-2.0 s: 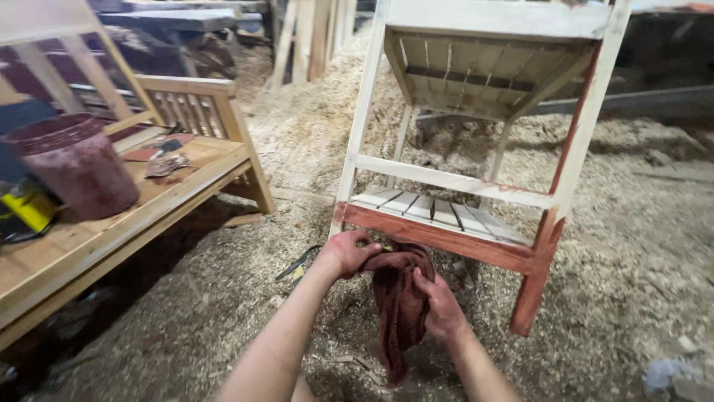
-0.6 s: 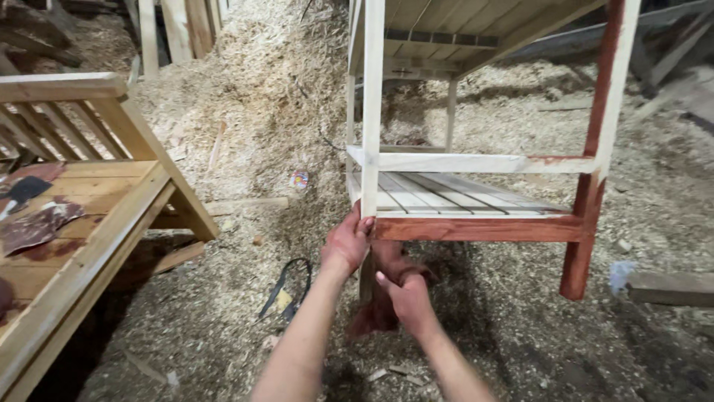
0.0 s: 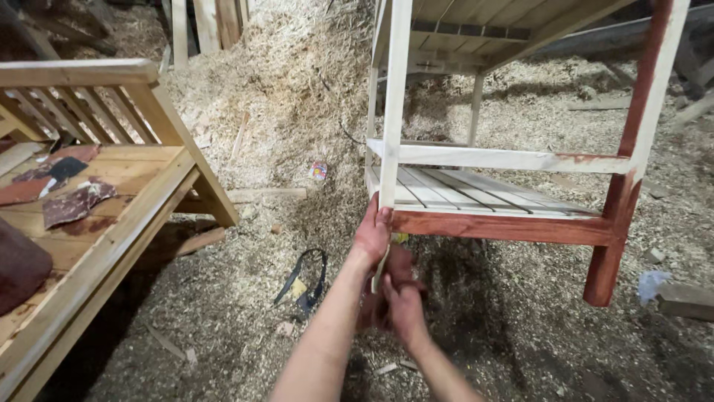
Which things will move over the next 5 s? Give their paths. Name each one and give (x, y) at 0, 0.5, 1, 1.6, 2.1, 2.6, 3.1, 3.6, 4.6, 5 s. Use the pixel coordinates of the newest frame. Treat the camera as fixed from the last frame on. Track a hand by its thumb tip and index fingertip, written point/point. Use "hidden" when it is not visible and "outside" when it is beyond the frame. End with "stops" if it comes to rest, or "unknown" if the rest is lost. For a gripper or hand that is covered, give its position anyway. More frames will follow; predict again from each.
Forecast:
reddish-brown stained rag: (390, 285) (396, 268) (377, 311) (377, 296) (385, 277) (376, 278) (376, 295) (377, 328) (343, 267) (372, 193)
left hand: (387, 206)/(378, 188) (388, 201)/(379, 185) (386, 202)/(379, 183) (382, 208)/(371, 192) (379, 211)/(369, 195) (376, 208)/(367, 193) (372, 202)/(366, 191) (367, 212)/(357, 197) (346, 250)/(337, 231) (391, 209)/(401, 177)
right hand: (386, 277)/(381, 268) (387, 258)/(380, 248) (390, 283)/(382, 279) (390, 226)/(374, 222) (380, 228)/(371, 229) (394, 237)/(379, 228) (387, 249)/(368, 249) (382, 302)/(364, 304) (440, 232)/(451, 226) (444, 218)/(440, 195)

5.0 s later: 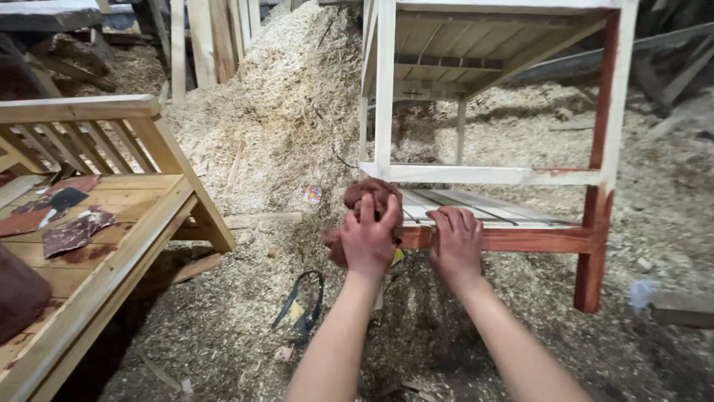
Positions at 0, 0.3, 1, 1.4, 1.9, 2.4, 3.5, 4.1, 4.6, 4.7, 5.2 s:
reddish-brown stained rag: (366, 212) (362, 223) (347, 330) (346, 326) (404, 300) (424, 284) (421, 282) (400, 291) (406, 303) (407, 311) (390, 318)
left hand: (385, 227)/(392, 196) (386, 240)/(393, 213) (374, 347)/(367, 314) (352, 325)/(329, 302) (383, 251)/(370, 229) (404, 201)/(384, 216) (448, 206)/(409, 229) (369, 257)/(366, 258) (341, 281)/(341, 281) (355, 308)/(354, 298) (361, 249)/(347, 247)
right hand: (436, 234)/(431, 212) (420, 228)/(422, 208) (411, 221)/(413, 205) (404, 262)/(407, 251) (406, 286)/(394, 281) (417, 298)/(418, 255) (392, 302)/(431, 252) (407, 226)/(395, 227) (396, 257)/(392, 256) (398, 265)/(395, 264) (374, 286)/(384, 267)

